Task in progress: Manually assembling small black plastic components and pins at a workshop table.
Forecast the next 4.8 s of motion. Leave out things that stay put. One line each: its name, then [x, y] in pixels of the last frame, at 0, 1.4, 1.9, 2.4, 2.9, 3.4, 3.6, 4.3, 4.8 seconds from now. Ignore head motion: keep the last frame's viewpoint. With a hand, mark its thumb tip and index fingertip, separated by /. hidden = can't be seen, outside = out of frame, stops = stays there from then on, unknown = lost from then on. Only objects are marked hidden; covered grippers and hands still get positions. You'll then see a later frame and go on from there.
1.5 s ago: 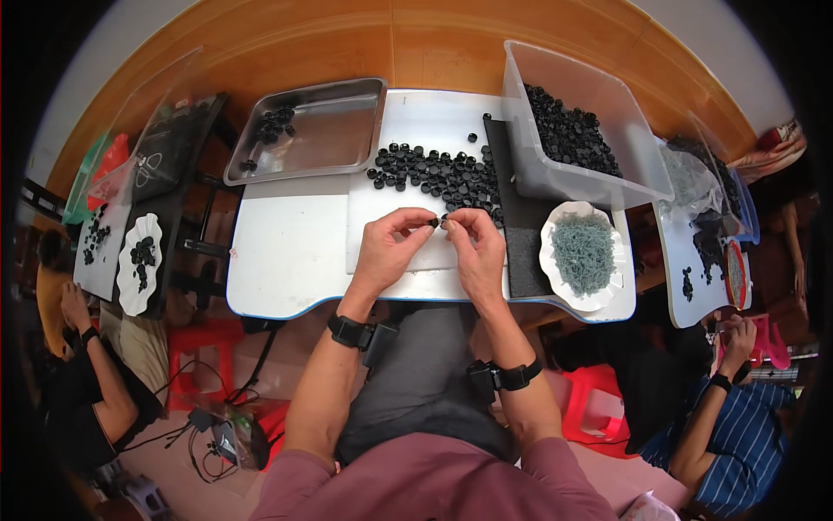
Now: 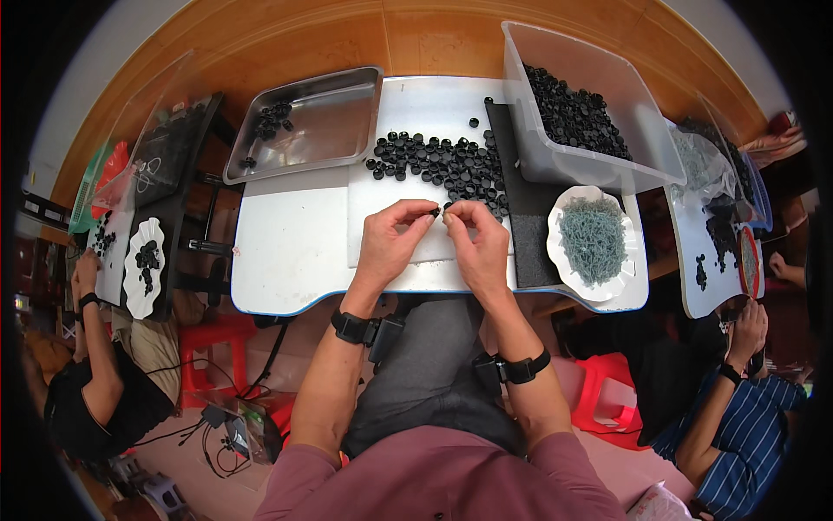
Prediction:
small grey-green pin: [442, 212] [442, 212] [442, 216] [441, 214] [443, 217] [444, 217] [447, 215] [460, 208] [463, 207]
left hand: [429, 219]/[433, 205] [434, 222]/[438, 207] [437, 225]/[435, 210] [435, 224]/[433, 209] [435, 224]/[435, 211] [435, 226]/[438, 213] [430, 218]/[431, 201] [426, 221]/[416, 182] [392, 215]/[382, 199]
right hand: [449, 217]/[450, 213] [448, 218]/[447, 213] [448, 219]/[446, 211] [448, 222]/[446, 212] [444, 225]/[444, 210] [448, 222]/[446, 210] [452, 220]/[452, 209] [460, 214]/[463, 203] [461, 213]/[464, 200]

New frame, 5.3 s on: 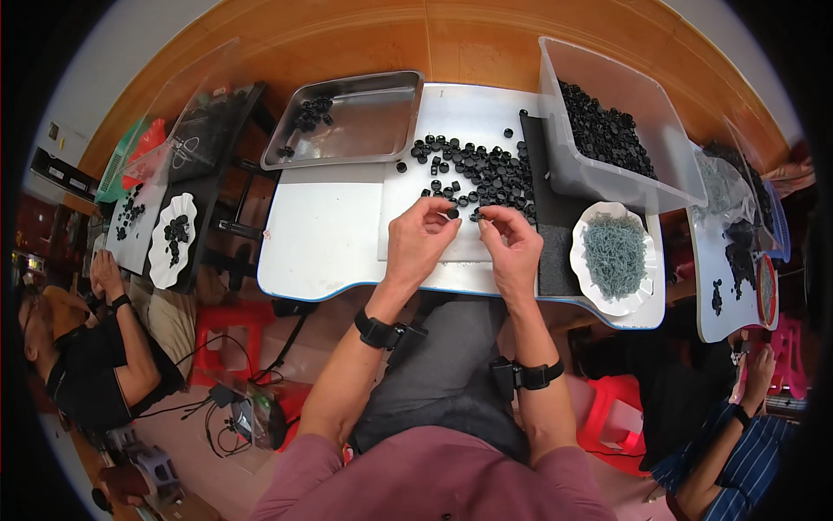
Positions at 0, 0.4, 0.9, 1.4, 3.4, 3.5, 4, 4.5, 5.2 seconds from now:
left hand: [456, 220]/[448, 207] [457, 226]/[456, 207] [461, 230]/[464, 209] [461, 229]/[466, 209] [458, 228]/[460, 209] stops
right hand: [480, 224]/[481, 212] [479, 226]/[480, 212] [477, 224]/[477, 211] [478, 225]/[476, 211] [475, 225]/[471, 214] [475, 225]/[470, 215] [474, 224]/[470, 216] [469, 226]/[464, 219] [462, 230]/[460, 215]

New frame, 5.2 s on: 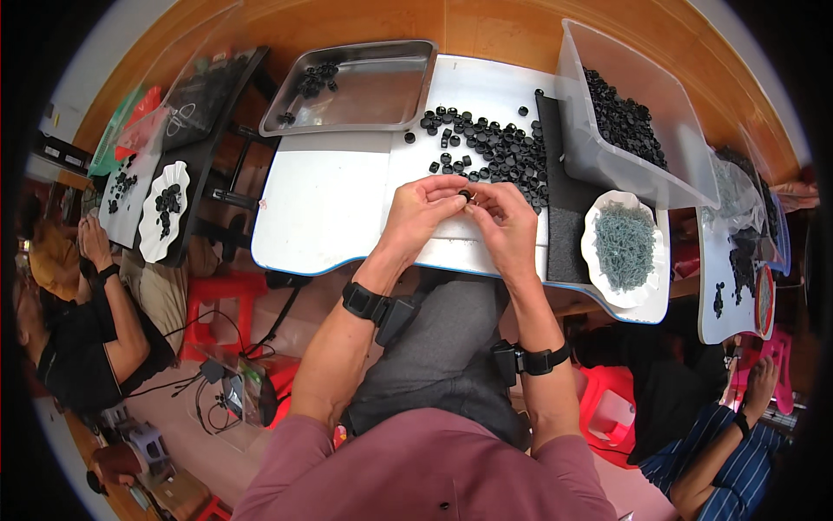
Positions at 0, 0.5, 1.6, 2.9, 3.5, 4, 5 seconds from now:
small black plastic cap: [465, 195] [461, 198] [451, 184] hidden hidden hidden hidden
left hand: [461, 201]/[464, 184] [461, 201]/[464, 185] [456, 191]/[452, 174] [436, 180]/[436, 171] [490, 188]/[490, 177] [476, 200]/[474, 186] [471, 187]/[475, 174]
right hand: [471, 206]/[470, 190] [468, 206]/[468, 194] [481, 201]/[477, 192] [481, 203]/[477, 195] [524, 202]/[524, 198] [546, 231]/[549, 226] [626, 233]/[628, 229]

